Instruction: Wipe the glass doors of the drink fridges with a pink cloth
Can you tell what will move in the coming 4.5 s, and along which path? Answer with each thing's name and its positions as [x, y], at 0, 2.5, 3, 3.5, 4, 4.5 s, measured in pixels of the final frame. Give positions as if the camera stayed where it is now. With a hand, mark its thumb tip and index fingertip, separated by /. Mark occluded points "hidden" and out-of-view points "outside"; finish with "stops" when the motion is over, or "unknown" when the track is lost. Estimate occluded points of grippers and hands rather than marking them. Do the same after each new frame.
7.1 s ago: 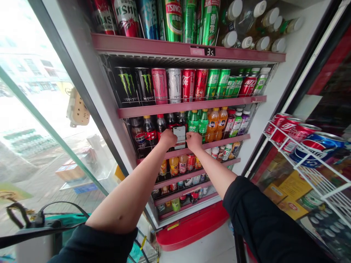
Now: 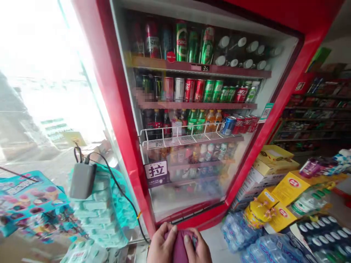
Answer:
pink cloth: [180, 247] outside outside [225, 218] [265, 170] [277, 146]
glass fridge door with wire rack: [200, 131] hidden outside stops

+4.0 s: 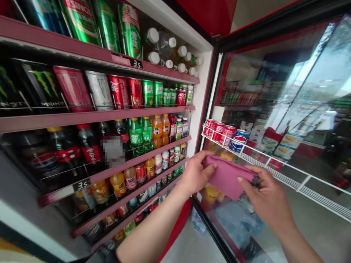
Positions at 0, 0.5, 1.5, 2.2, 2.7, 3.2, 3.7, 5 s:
pink cloth: [228, 178] [227, 149] [235, 97] [238, 102] [236, 102] [230, 85] [231, 70] [265, 69]
left hand: [214, 166]/[215, 157] [214, 137]/[212, 132] [227, 91]/[227, 88] [228, 104]/[233, 102] [226, 115]/[231, 104] [222, 99]/[225, 88] [221, 87]/[224, 73] [259, 96]/[261, 69]
right hand: [239, 177]/[244, 168] [240, 148]/[242, 141] [247, 100]/[247, 92] [235, 112]/[233, 106] [232, 116]/[230, 106] [224, 99]/[224, 88] [224, 84]/[226, 72] [257, 89]/[263, 68]

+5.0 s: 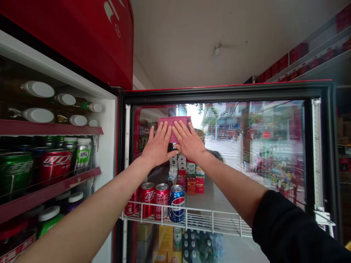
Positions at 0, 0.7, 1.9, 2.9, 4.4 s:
pink cloth: [174, 127] [162, 122] [231, 125] [255, 122] [277, 135]
left hand: [178, 150]/[171, 127] [164, 144]/[159, 123] [229, 151]/[227, 125] [260, 153]/[253, 123] [277, 168]/[274, 135]
right hand: [174, 144]/[172, 127] [159, 140]/[161, 122] [222, 143]/[226, 125] [248, 141]/[252, 121] [266, 154]/[274, 134]

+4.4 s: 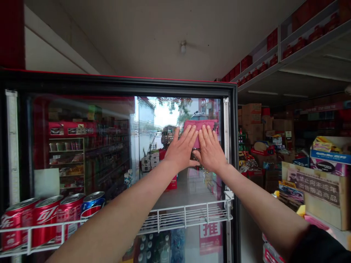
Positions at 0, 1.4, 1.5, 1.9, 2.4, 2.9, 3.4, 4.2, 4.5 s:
pink cloth: [200, 131] [127, 137] [119, 138] [71, 138] [45, 124] [98, 120] [42, 107] [109, 112] [149, 113]
left hand: [199, 162]/[197, 132] [125, 167]/[122, 137] [115, 168]/[113, 139] [67, 165]/[66, 137] [54, 158]/[43, 126] [97, 147]/[94, 119] [42, 138]/[37, 110] [119, 144]/[107, 111] [155, 145]/[146, 112]
right hand: [194, 150]/[198, 130] [124, 157]/[125, 137] [114, 159]/[116, 138] [62, 158]/[65, 136] [36, 146]/[40, 124] [89, 136]/[96, 117] [34, 131]/[37, 109] [105, 130]/[106, 111] [147, 130]/[147, 112]

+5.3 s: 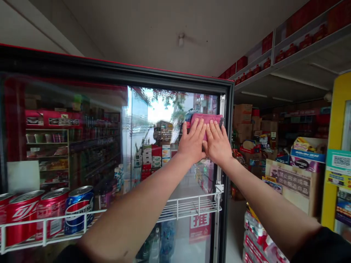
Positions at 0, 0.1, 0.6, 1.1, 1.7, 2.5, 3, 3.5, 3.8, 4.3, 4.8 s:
pink cloth: [207, 123] [206, 131] [206, 141] [174, 143] [137, 145] [97, 145] [21, 145] [33, 156] [54, 162] [20, 171] [62, 163]
left hand: [206, 150]/[205, 125] [208, 154]/[206, 131] [202, 163]/[204, 143] [169, 169]/[170, 145] [132, 173]/[132, 147] [82, 170]/[89, 146] outside/[17, 152] [9, 182]/[28, 162] [27, 189]/[49, 168] outside/[16, 173] [39, 186]/[60, 169]
right hand: [202, 140]/[205, 126] [203, 147]/[206, 132] [201, 157]/[203, 141] [169, 160]/[169, 144] [131, 167]/[133, 146] [89, 166]/[90, 145] [5, 170]/[10, 149] [19, 186]/[21, 160] [49, 186]/[43, 168] outside/[5, 177] [42, 193]/[54, 169]

